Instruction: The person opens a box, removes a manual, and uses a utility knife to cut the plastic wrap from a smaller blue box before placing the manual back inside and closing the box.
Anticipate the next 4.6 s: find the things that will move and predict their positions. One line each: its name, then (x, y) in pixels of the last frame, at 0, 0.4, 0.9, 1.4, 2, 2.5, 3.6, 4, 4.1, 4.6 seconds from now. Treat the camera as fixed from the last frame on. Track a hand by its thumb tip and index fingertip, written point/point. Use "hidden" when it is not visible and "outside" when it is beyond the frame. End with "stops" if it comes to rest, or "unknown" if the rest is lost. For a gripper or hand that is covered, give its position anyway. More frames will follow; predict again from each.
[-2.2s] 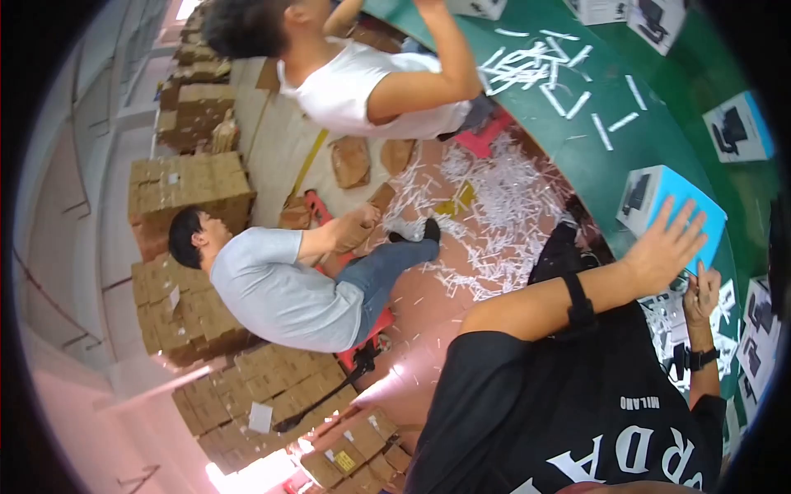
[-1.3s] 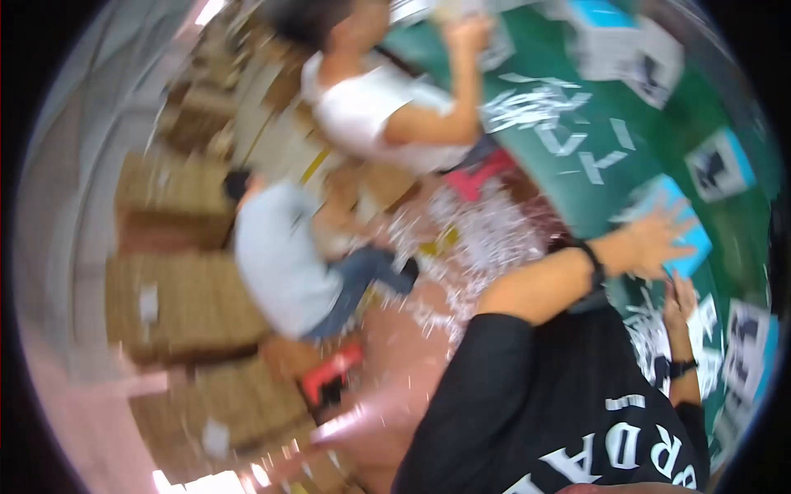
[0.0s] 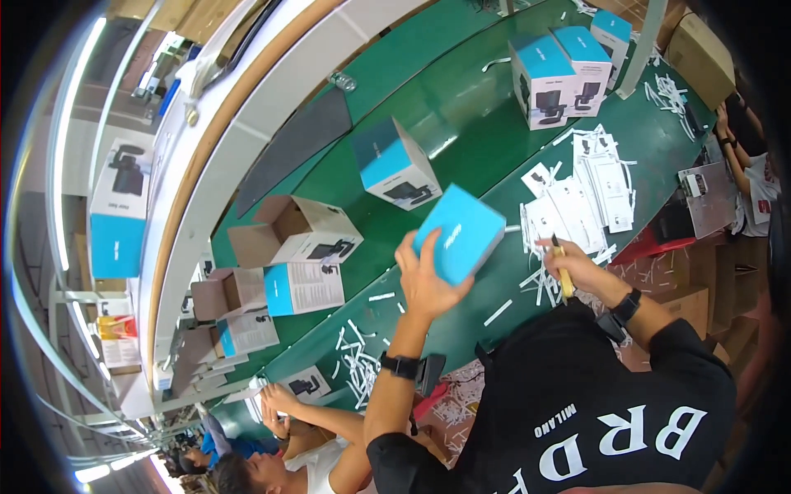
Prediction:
blue and white product box: (460, 235) (453, 106) (466, 117) stops
blue and white product box: (307, 232) (307, 232) (317, 234) (393, 248) (445, 287) (448, 290) (449, 294) (463, 296) stops
yellow utility knife: (562, 269) (586, 252) (594, 228) (600, 203) (455, 337) (467, 351) (483, 260) (505, 263) (492, 266) (502, 254)
white paper manual: hidden hidden (602, 199) (581, 203) (434, 346) (414, 338) hidden hidden hidden hidden
left hand: (468, 277)/(439, 228) (472, 133)/(432, 100) (315, 228)/(301, 225) (398, 298)/(399, 298) (461, 371)/(460, 369) (401, 340)/(378, 326) (494, 327)/(446, 310) (502, 320)/(468, 295) unknown
right hand: (545, 263)/(535, 247) (575, 260)/(576, 248) (571, 236)/(581, 216) (583, 208)/(587, 198) (456, 337)/(420, 314) (463, 340)/(437, 336) (474, 286)/(461, 246) (502, 283)/(489, 253) (502, 278)/(487, 255) (508, 264)/(493, 248)

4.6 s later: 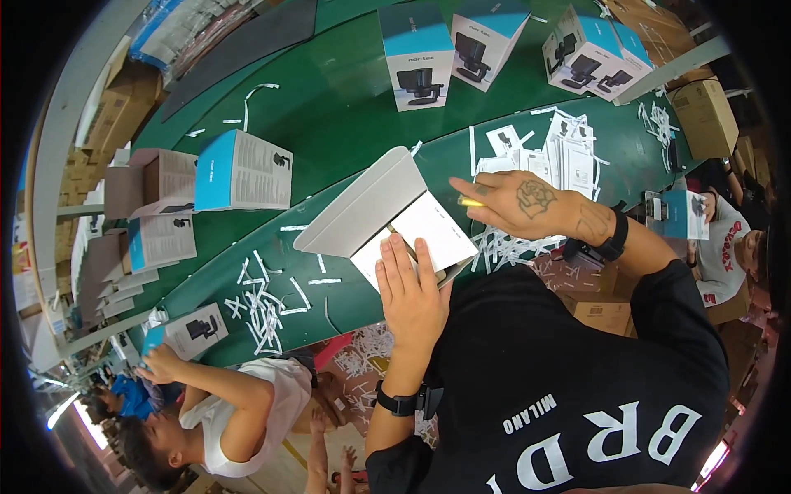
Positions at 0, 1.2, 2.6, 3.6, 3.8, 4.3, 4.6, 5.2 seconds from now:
blue and white product box: (410, 237) (412, 235) (378, 258) (364, 276) (364, 290) (371, 287) (379, 291) (380, 298)
yellow utility knife: (470, 201) (531, 272) (363, 283) hidden hidden (440, 313) (452, 321) (440, 312)
left hand: (447, 277)/(417, 239) (452, 273)/(425, 236) (417, 308)/(415, 296) (419, 333)/(404, 303) (401, 336)/(384, 301) (372, 324)/(371, 294) (375, 324)/(377, 291) (386, 328)/(392, 300)
right hand: (476, 216)/(460, 192) (526, 283)/(546, 261) (363, 292)/(361, 276) (357, 150)/(359, 171) (352, 233)/(361, 227) (445, 328)/(449, 304) (451, 338)/(464, 317) (428, 316)/(444, 302)

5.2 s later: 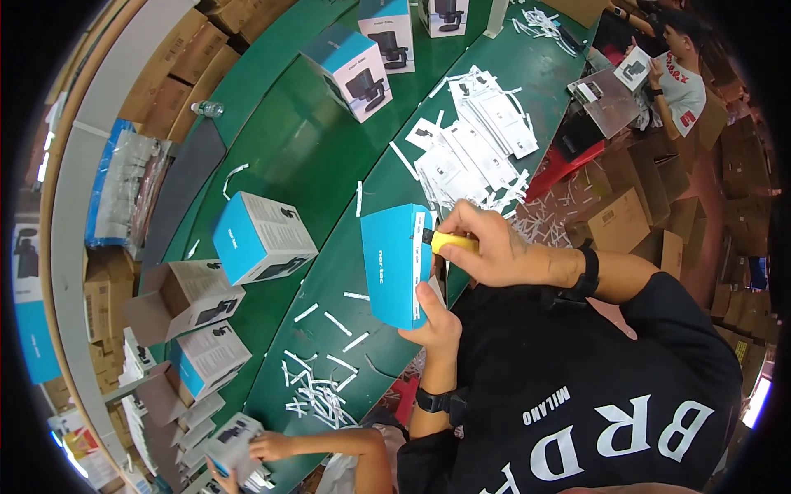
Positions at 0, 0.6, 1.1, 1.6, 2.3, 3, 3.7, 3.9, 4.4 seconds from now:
blue and white product box: (400, 266) (392, 284) (385, 298) (395, 293) (398, 268) (396, 264) (388, 251) (384, 243) (391, 232)
yellow utility knife: (449, 242) (507, 248) (441, 259) (462, 261) (467, 234) (459, 239) (433, 190) (412, 188) (423, 201)
white sticker strip: (418, 264) (509, 299) hidden hidden hidden hidden hidden hidden hidden
left hand: (419, 284)/(412, 264) (418, 301)/(420, 287) (417, 329)/(400, 329) (432, 328)/(394, 323) (426, 330)/(388, 317) (424, 335)/(407, 320) (427, 282)/(380, 265) (411, 266)/(364, 258) (416, 264)/(366, 254)
right hand: (443, 251)/(446, 233) (511, 283)/(512, 263) (438, 279)/(410, 262) (458, 270)/(430, 266) (455, 247)/(437, 248) (452, 250)/(433, 245) (431, 224)/(417, 220) (402, 205)/(394, 209) (410, 221)/(392, 209)

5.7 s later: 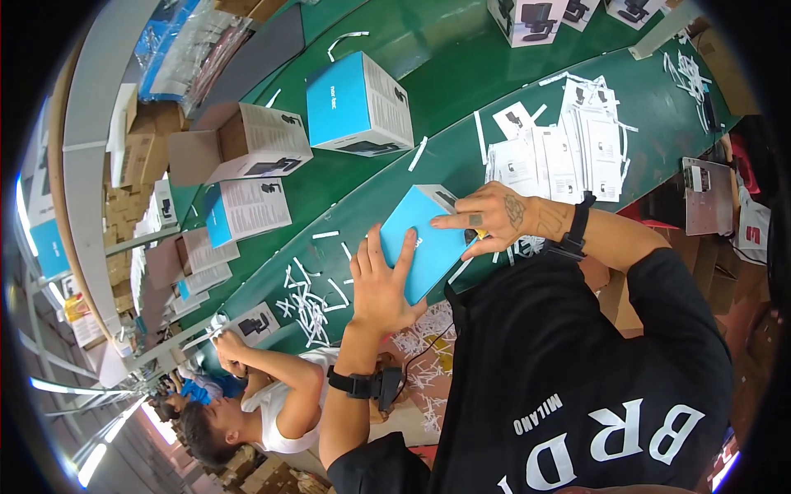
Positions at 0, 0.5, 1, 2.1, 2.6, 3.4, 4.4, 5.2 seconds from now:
blue and white product box: (425, 241) (329, 229) (317, 85) (399, 61) stops
blue and white product box: (253, 143) (253, 143) (253, 143) (424, 240) (418, 280) (412, 302) (437, 272) (439, 267)
blue and white product box: (360, 106) (360, 106) (366, 71) (434, 64) stops
yellow utility knife: (477, 232) (504, 207) (440, 118) hidden (573, 306) (555, 304) (504, 243) (486, 246)
white paper manual: hidden hidden hidden (510, 175) (518, 270) hidden hidden hidden
left hand: (419, 294)/(414, 232) (354, 262)/(312, 223) (353, 92)/(309, 77) (392, 313)/(410, 304) (390, 335)/(371, 307) (403, 336)/(378, 316) (469, 310)/(453, 264) (469, 310)/(459, 263)
right hand: (467, 262)/(435, 223) (485, 220)/(476, 188) (427, 132)/(446, 80) (517, 187)/(536, 180) (528, 284)/(558, 189) (492, 291)/(503, 263) (506, 263)/(505, 251) (491, 255)/(498, 244)

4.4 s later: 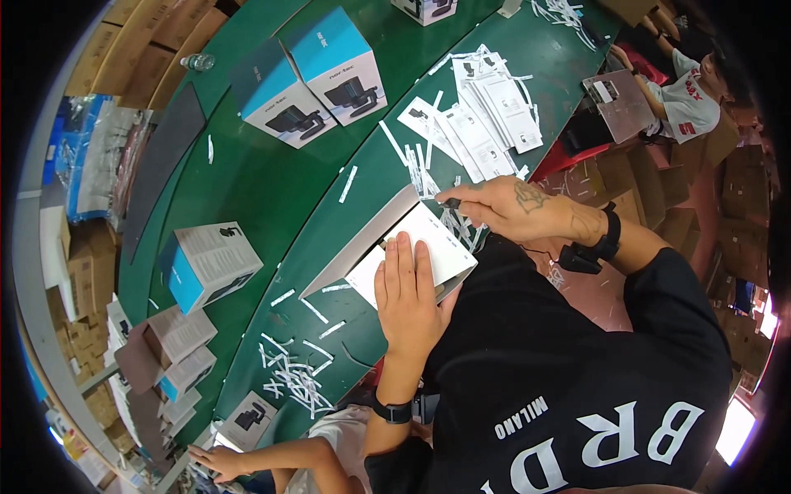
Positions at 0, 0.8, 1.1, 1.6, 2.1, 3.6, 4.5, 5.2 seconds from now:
blue and white product box: (408, 257) (407, 252) (403, 249) (393, 262) (392, 275) (404, 266) (404, 268) (392, 288)
yellow utility knife: (456, 204) (441, 214) (449, 223) (415, 267) (392, 275) hidden (475, 270) (439, 268)
white sticker strip: hidden hidden hidden hidden hidden hidden (422, 275) (413, 303)
left hand: (452, 284)/(418, 244) (452, 284)/(424, 240) (454, 284)/(423, 239) (457, 277)/(438, 250) (466, 285)/(455, 265) (455, 296)/(442, 268) (430, 289)/(410, 254) (422, 302)/(383, 270)
right hand: (467, 219)/(461, 211) (450, 219)/(452, 207) (456, 238)/(472, 219) (430, 267)/(423, 250) (399, 278)/(393, 267) (383, 183)/(390, 188) (467, 273)/(458, 255) (428, 294)/(452, 259)

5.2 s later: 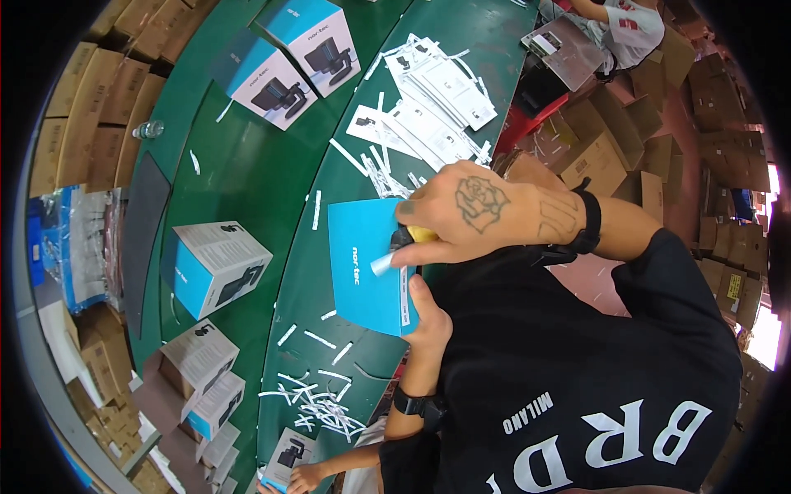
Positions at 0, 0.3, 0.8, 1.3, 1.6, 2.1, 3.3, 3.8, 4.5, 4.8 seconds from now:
blue and white product box: (373, 263) (373, 269) (366, 283) (354, 301) (351, 307) (362, 299) (351, 304) (350, 298) (347, 286) (352, 295)
yellow utility knife: (417, 235) (415, 259) (431, 216) (386, 232) (388, 244) (410, 257) (418, 268) (408, 262) (397, 255) (395, 252)
white sticker strip: (400, 277) (402, 295) hidden hidden hidden hidden hidden hidden hidden hidden
left hand: (412, 277)/(368, 257) (410, 281)/(369, 262) (396, 298)/(373, 277) (392, 320)/(382, 303) (398, 338)/(368, 336) (418, 305)/(401, 294) (398, 340)/(362, 322) (400, 293)/(358, 268) (386, 303)/(322, 272) (379, 343)/(333, 285)
right hand: (413, 263)/(427, 224) (408, 271)/(426, 242) (425, 275)/(398, 227) (404, 280)/(353, 251) (401, 283)/(353, 260) (413, 280)/(371, 267) (408, 280)/(380, 278) (400, 276)/(388, 284) (399, 287)/(377, 276) (398, 281)/(370, 272)

